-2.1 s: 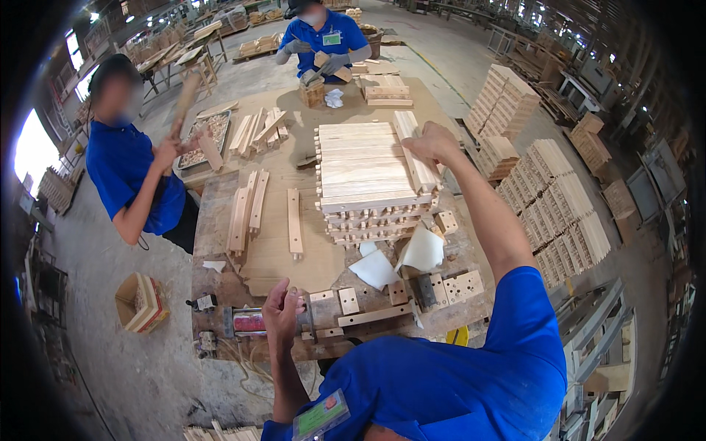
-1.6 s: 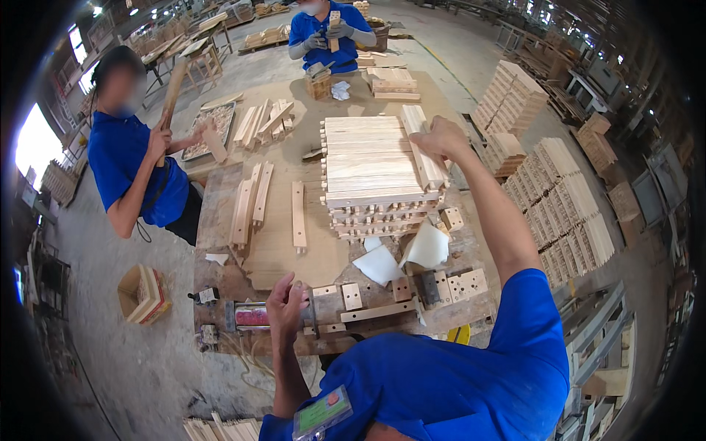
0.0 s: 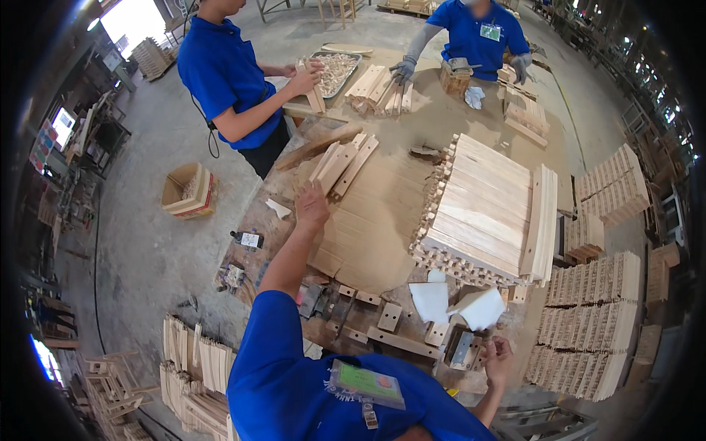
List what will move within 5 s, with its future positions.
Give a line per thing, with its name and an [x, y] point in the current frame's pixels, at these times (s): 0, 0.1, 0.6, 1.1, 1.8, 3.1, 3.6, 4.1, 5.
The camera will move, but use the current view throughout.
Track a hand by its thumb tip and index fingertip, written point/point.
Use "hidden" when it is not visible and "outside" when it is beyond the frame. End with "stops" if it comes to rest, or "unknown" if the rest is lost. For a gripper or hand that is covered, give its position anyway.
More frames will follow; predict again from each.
bunch of wooden slats with pegged ends: [328, 171] [325, 170] [371, 249] [354, 285] [350, 294] [348, 311] [350, 307] [350, 305] [344, 304]
left hand: [325, 198]/[320, 181] [318, 200]/[311, 182] [359, 291]/[362, 270] [350, 313]/[338, 292] [341, 323]/[334, 296] [349, 289]/[358, 282] [346, 288]/[364, 282] [339, 282]/[357, 275] [346, 284]/[349, 275]
right hand: [490, 341]/[491, 340] [477, 340]/[479, 338] [380, 293]/[382, 280] [354, 303]/[355, 285] [352, 314]/[352, 293] [367, 318]/[364, 293] [360, 321]/[377, 276] [372, 312]/[361, 305] [370, 321]/[366, 295]

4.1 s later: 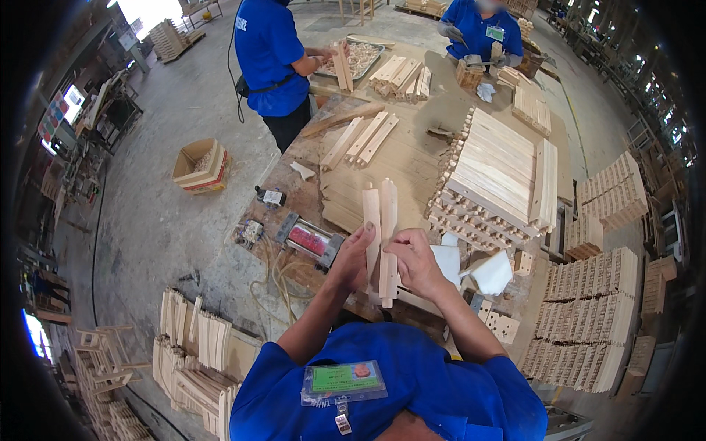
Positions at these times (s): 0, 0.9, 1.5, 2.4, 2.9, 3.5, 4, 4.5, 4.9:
bunch of wooden slats with pegged ends: [381, 240] [375, 240] [386, 238] [401, 279] [406, 282] [414, 288] [413, 282] [418, 279] [417, 278]
left hand: [368, 225]/[384, 223] [375, 227]/[377, 221] [393, 236]/[386, 232] [265, 245]/[267, 242] [235, 235]/[229, 239] [244, 233]/[239, 239] [241, 233]/[239, 241] [249, 231]/[244, 237] [242, 231]/[238, 237]
right hand: [395, 258]/[389, 246] [393, 267]/[391, 243] [393, 273]/[403, 236] [411, 296]/[416, 274] [417, 298]/[420, 274] [418, 305]/[425, 275] [417, 304]/[426, 274] [423, 299]/[431, 269] [431, 299]/[432, 272]

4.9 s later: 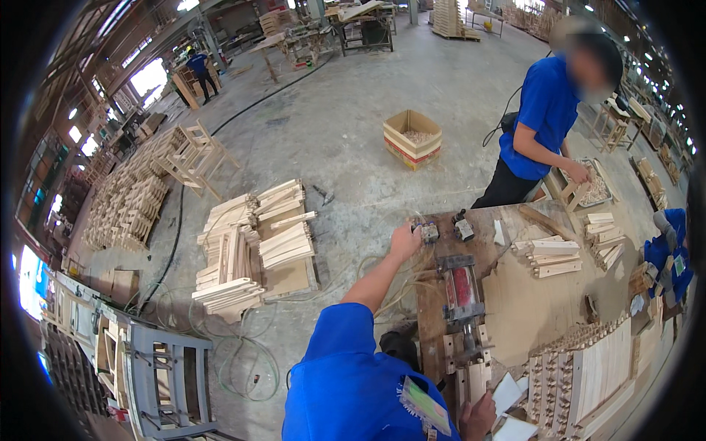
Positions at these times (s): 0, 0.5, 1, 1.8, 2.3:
bunch of wooden slats with pegged ends: [478, 385] [480, 388] [530, 375] [637, 318] [629, 325]
right hand: [466, 406]/[490, 392] [470, 414]/[490, 401] [507, 399]/[530, 395] [658, 311]/[646, 297] [640, 316]/[630, 327]

